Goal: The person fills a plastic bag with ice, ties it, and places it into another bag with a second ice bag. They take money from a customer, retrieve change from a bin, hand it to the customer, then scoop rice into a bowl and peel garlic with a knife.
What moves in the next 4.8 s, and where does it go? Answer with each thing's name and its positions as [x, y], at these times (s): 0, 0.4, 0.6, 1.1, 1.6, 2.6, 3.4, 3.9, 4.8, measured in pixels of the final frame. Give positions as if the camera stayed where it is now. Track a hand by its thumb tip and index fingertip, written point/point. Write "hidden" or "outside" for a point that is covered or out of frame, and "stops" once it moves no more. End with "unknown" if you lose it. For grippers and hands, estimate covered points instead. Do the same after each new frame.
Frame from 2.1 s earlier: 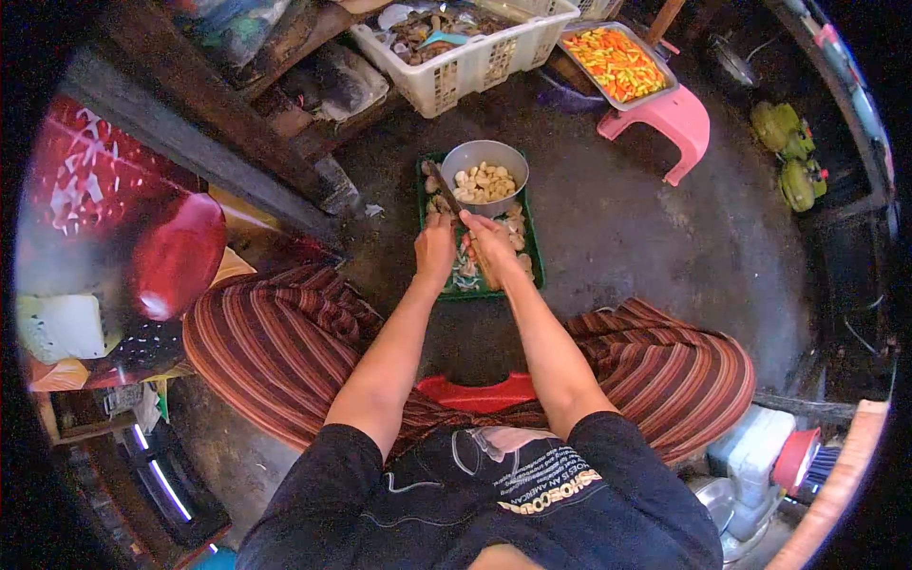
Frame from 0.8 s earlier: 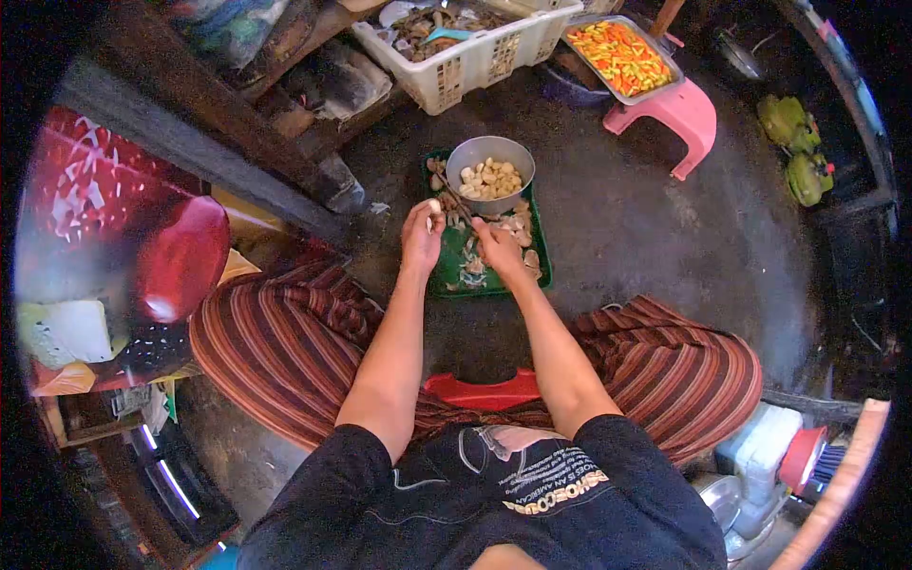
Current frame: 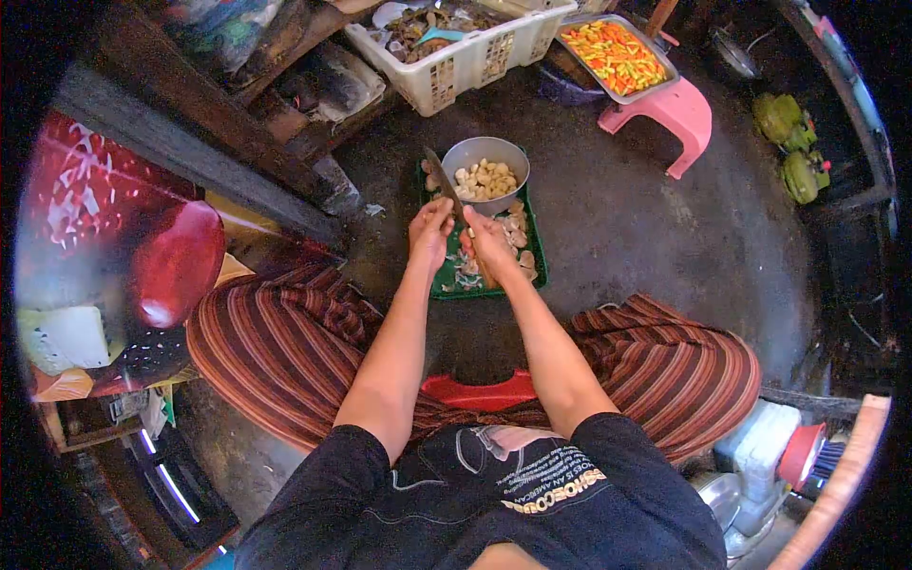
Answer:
wooden-handled kitchen knife: [457, 207] [469, 210] [483, 212] [500, 232] [473, 191] [469, 208] [479, 203] [476, 205] [482, 208]
garlic clove: [447, 205] [446, 210] [438, 207] [452, 189] [453, 198] [454, 204] [462, 204] stops
left hand: [443, 203]/[445, 199] [445, 207]/[447, 195] [436, 204]/[439, 192] [453, 186]/[458, 188] [452, 196]/[451, 189] [456, 204]/[455, 200] [462, 208]/[464, 201] [463, 217]/[465, 200] [467, 215]/[465, 204]
right hand: [466, 208]/[460, 226] [479, 206]/[471, 228] [495, 211]/[487, 237] [510, 236]/[498, 256] [487, 198]/[478, 218] [470, 205]/[464, 213] [489, 202]/[482, 218] [485, 198]/[478, 212] [491, 203]/[484, 217]

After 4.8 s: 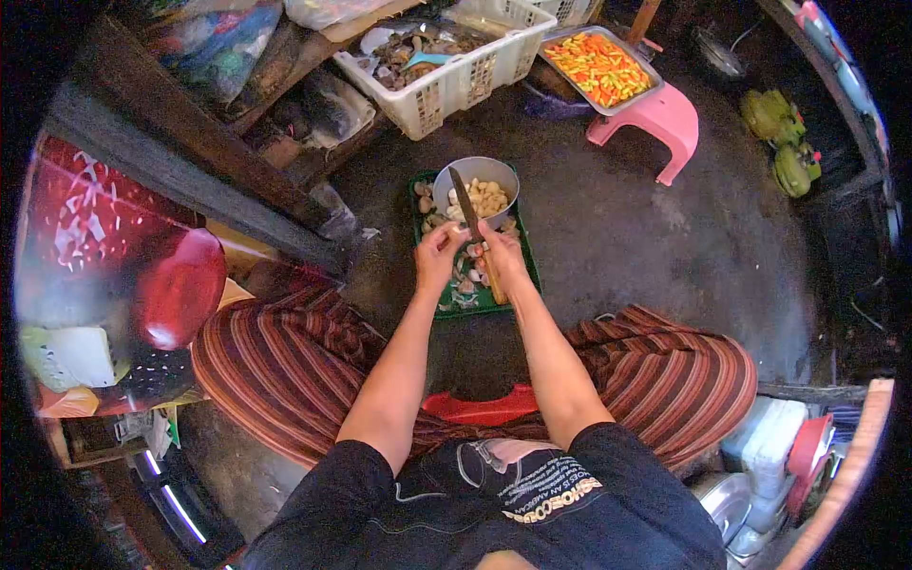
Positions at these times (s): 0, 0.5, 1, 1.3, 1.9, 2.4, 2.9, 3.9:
wooden-handled kitchen knife: [473, 228] [477, 228] [461, 238] [455, 237] [457, 235] stops
garlic clove: [459, 229] [420, 227] [437, 233] [443, 235] stops
left hand: [459, 235]/[457, 224] [421, 225]/[422, 221] [434, 231]/[435, 226] [436, 231]/[436, 226] [440, 228]/[442, 225] stops
right hand: [481, 223]/[475, 236] [483, 233]/[480, 252] [468, 237]/[459, 251] [463, 233]/[454, 249] [466, 230]/[462, 255] stops

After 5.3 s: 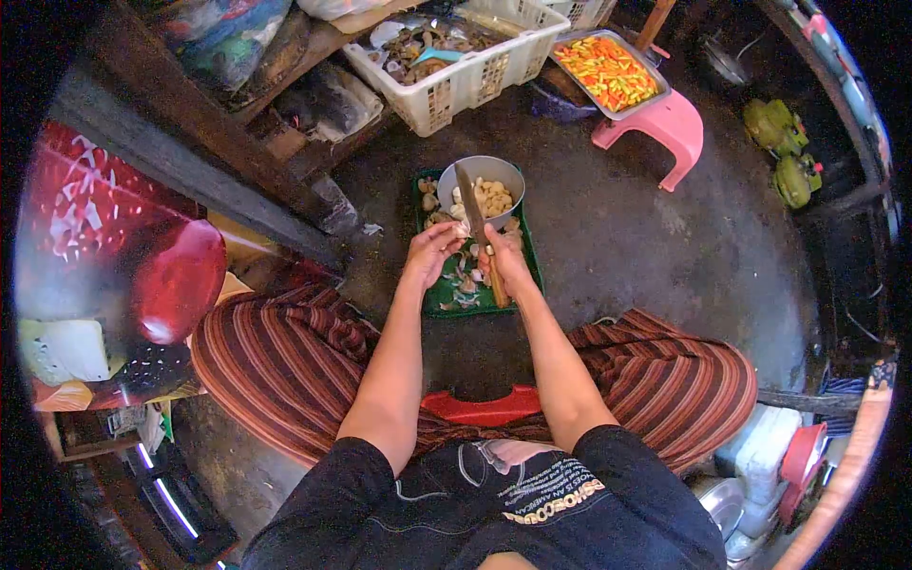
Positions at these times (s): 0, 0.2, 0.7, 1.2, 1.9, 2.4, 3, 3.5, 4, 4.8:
wooden-handled kitchen knife: [477, 232] [467, 233] [469, 233] [486, 235] [504, 266] [510, 261] [500, 244] [488, 225] [492, 224] [474, 230]
garlic clove: [460, 229] [454, 230] [457, 233] [440, 234] hidden hidden hidden hidden hidden hidden
garlic clove: hidden hidden hidden hidden hidden hidden [457, 257] [465, 236] stops
left hand: [455, 230]/[459, 226] [448, 229]/[453, 225] [455, 231]/[457, 225] [440, 228]/[439, 223] [479, 273]/[473, 267] [484, 271]/[474, 255] [455, 245]/[454, 246] [466, 232]/[469, 230] [456, 232]/[459, 230] [453, 233]/[461, 230]
right hand: [488, 225]/[480, 243] [480, 229]/[470, 238] [481, 230]/[474, 249] [496, 234]/[488, 248] [504, 281]/[503, 282] [508, 274]/[509, 273] [496, 256]/[497, 251] [470, 238]/[478, 231] [472, 241]/[475, 234] [483, 237]/[475, 242]

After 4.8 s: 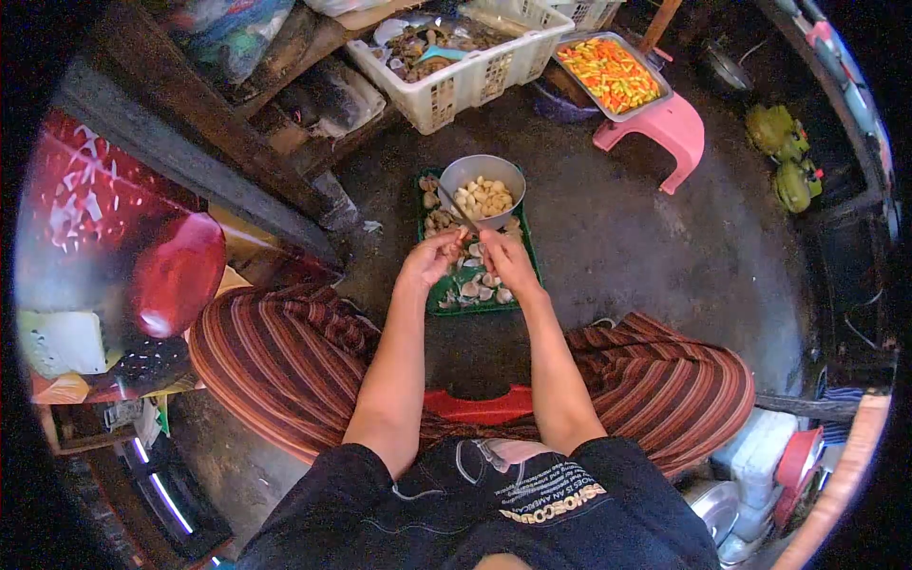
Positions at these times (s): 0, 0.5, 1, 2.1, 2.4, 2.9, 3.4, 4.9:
garlic clove: [460, 235] [455, 238] [463, 234] [442, 225] [451, 229] [457, 228] [464, 225] [456, 226]
left hand: [454, 232]/[461, 228] [450, 234]/[452, 230] [461, 237]/[461, 234] [439, 224]/[442, 216] [441, 225]/[444, 222] [446, 225]/[449, 223] [454, 227]/[458, 221] [458, 225]/[457, 221]
right hand: [484, 236]/[475, 240] [470, 244]/[469, 231] [478, 232]/[471, 238] [483, 239]/[485, 245] [474, 247]/[485, 240] [479, 231]/[474, 252] [502, 225]/[491, 248] [484, 229]/[474, 245]

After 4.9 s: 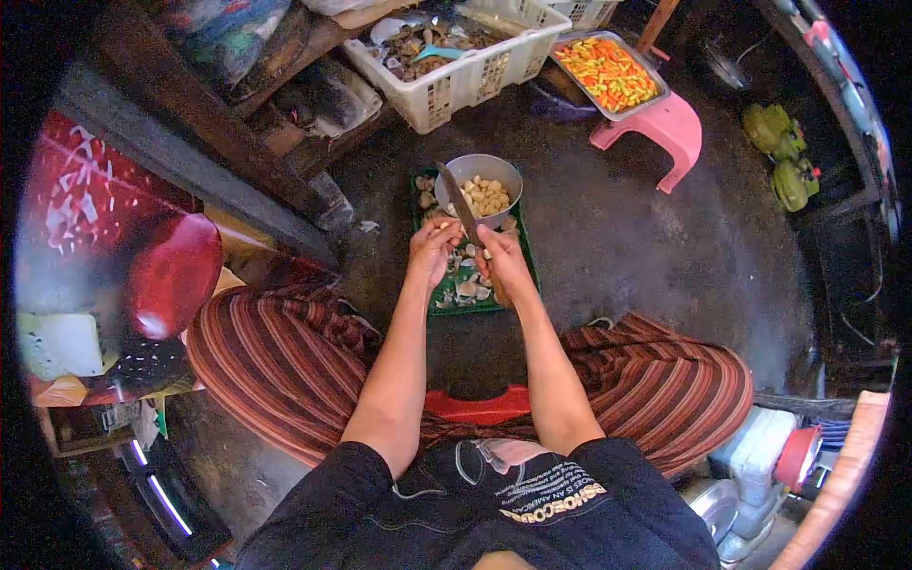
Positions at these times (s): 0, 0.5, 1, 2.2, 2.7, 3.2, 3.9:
wooden-handled kitchen knife: [472, 231] [471, 231] [476, 235] [490, 231] [478, 234] [493, 229] [496, 249]
garlic clove: [453, 225] [455, 228] [459, 231] [471, 225] [460, 227] [461, 229] [454, 198]
left hand: [454, 225]/[454, 220] [458, 230]/[456, 225] [451, 231]/[452, 227] [463, 224]/[462, 220] [453, 222]/[452, 222] [453, 231]/[455, 226] [458, 182]/[461, 178]
right hand: [481, 228]/[471, 244] [479, 229]/[472, 239] [486, 228]/[479, 248] [503, 222]/[493, 244] [487, 229]/[478, 245] [503, 225]/[493, 242] [502, 261]/[494, 272]

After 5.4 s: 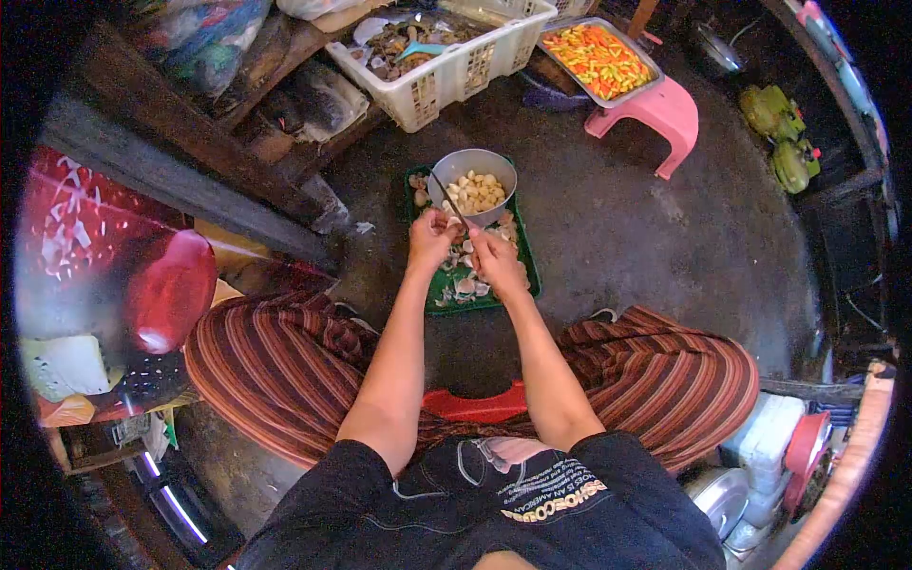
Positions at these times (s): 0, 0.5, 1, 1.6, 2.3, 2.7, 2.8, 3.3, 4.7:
wooden-handled kitchen knife: [465, 224] [467, 227] [480, 222] [479, 216] [479, 229] [463, 223] [463, 223] [463, 221] [491, 226]
left hand: [460, 225]/[454, 220] [458, 225]/[455, 224] [467, 224]/[465, 218] [470, 234]/[467, 212] [439, 215]/[443, 209] [448, 220]/[448, 217] [449, 221]/[450, 216] [454, 222]/[455, 216] [456, 222]/[460, 217]
right hand: [474, 230]/[471, 250] [472, 229]/[467, 228] [491, 220]/[480, 229] [490, 219]/[482, 227] [478, 246]/[488, 238] [474, 222]/[465, 223] [474, 221]/[463, 223] [472, 221]/[463, 232] [504, 215]/[497, 246]

